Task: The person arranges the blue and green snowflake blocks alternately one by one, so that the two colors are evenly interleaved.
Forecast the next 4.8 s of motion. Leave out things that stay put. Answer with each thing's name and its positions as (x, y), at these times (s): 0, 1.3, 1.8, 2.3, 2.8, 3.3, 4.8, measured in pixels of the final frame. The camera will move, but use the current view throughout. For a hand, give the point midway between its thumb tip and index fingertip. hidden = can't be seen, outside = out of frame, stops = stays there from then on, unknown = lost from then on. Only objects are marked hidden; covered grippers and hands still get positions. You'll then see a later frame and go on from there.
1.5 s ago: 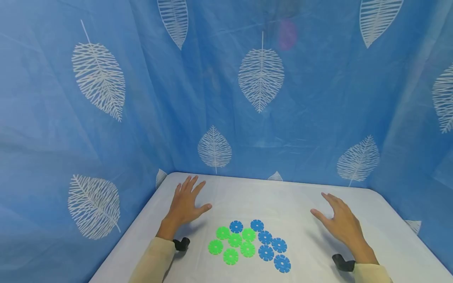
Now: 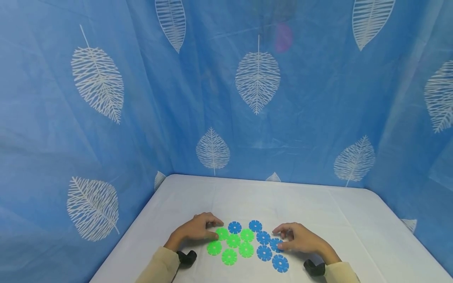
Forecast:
green snowflake block: (222, 234) (222, 233) (222, 233) (222, 232) (219, 216) (203, 202) (196, 208)
left hand: (222, 233) (223, 234) (224, 233) (224, 232) (220, 217) (203, 202) (196, 209)

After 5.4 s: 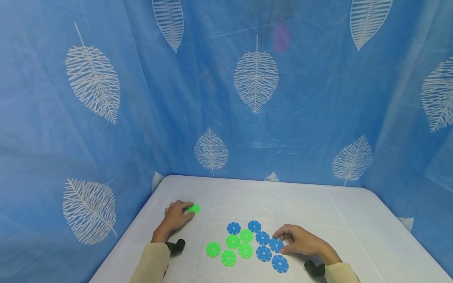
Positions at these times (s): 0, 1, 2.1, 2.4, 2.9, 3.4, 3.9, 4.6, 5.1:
blue snowflake block: (276, 245) (278, 244) (270, 222) (258, 209) (238, 199) (219, 200) (209, 210) (207, 212) (207, 213)
right hand: (279, 246) (280, 247) (273, 225) (260, 213) (240, 201) (221, 203) (210, 212) stops

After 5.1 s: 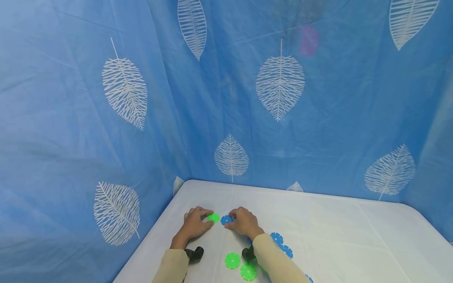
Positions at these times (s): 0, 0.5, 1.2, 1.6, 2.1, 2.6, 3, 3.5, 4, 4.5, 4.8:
right hand: (228, 223) (231, 222) (239, 210) (248, 220) (265, 249) (273, 267) (272, 270) stops

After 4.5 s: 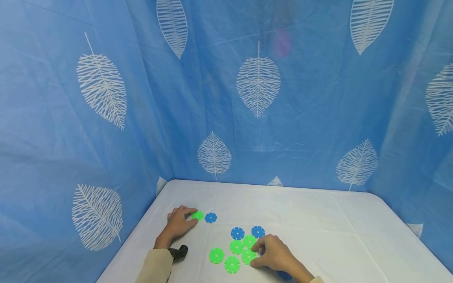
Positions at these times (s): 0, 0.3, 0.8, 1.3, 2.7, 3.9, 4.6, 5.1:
green snowflake block: (249, 257) (249, 257) (247, 257) (247, 256) (243, 237) (231, 207) (225, 210) (225, 215)
right hand: (252, 261) (253, 261) (251, 260) (251, 259) (247, 239) (234, 210) (228, 212) (228, 216)

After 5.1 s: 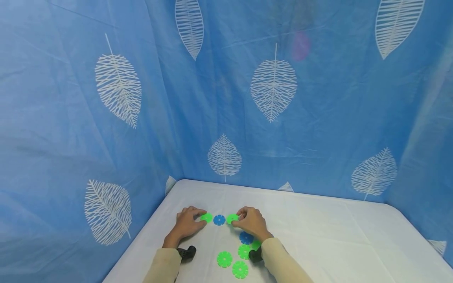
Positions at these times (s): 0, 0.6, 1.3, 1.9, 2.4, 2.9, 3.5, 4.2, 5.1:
right hand: (236, 221) (236, 225) (235, 225) (238, 224) (253, 215) (265, 222) (285, 229) (299, 250) (296, 269)

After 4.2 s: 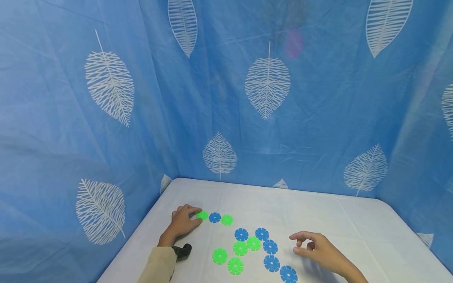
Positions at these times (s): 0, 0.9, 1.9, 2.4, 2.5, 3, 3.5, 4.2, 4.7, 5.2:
blue snowflake block: (288, 274) (288, 274) (288, 274) (288, 275) (288, 275) (288, 276) (288, 275) (290, 265) (283, 239) (268, 218)
right hand: (294, 245) (290, 264) (291, 275) (292, 275) (291, 276) (291, 276) (291, 276) (293, 266) (284, 241) (269, 221)

